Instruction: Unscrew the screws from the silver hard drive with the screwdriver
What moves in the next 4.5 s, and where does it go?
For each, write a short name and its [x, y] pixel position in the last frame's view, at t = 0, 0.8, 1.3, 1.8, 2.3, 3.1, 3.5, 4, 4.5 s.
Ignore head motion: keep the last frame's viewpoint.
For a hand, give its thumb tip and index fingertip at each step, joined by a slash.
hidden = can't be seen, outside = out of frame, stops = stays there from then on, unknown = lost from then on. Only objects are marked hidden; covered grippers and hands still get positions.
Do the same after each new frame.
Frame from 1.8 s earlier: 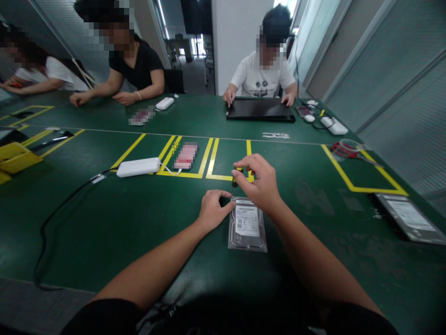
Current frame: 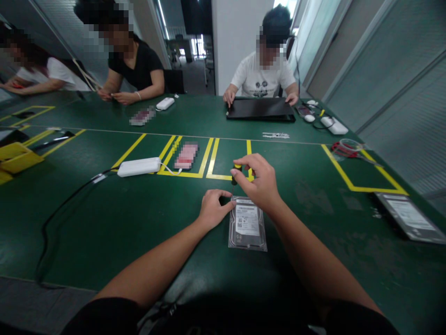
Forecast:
black and yellow screwdriver: [235, 176] [236, 176] [236, 177] [236, 177] [237, 177] [236, 176] [237, 174] [252, 168] [278, 189]
right hand: [237, 170]/[234, 165] [241, 169]/[233, 164] [238, 170]/[234, 165] [235, 172]/[234, 167] [237, 171]/[235, 166] [236, 172]/[235, 161] [233, 176]/[234, 169] [249, 170]/[249, 159] [275, 193]/[272, 185]

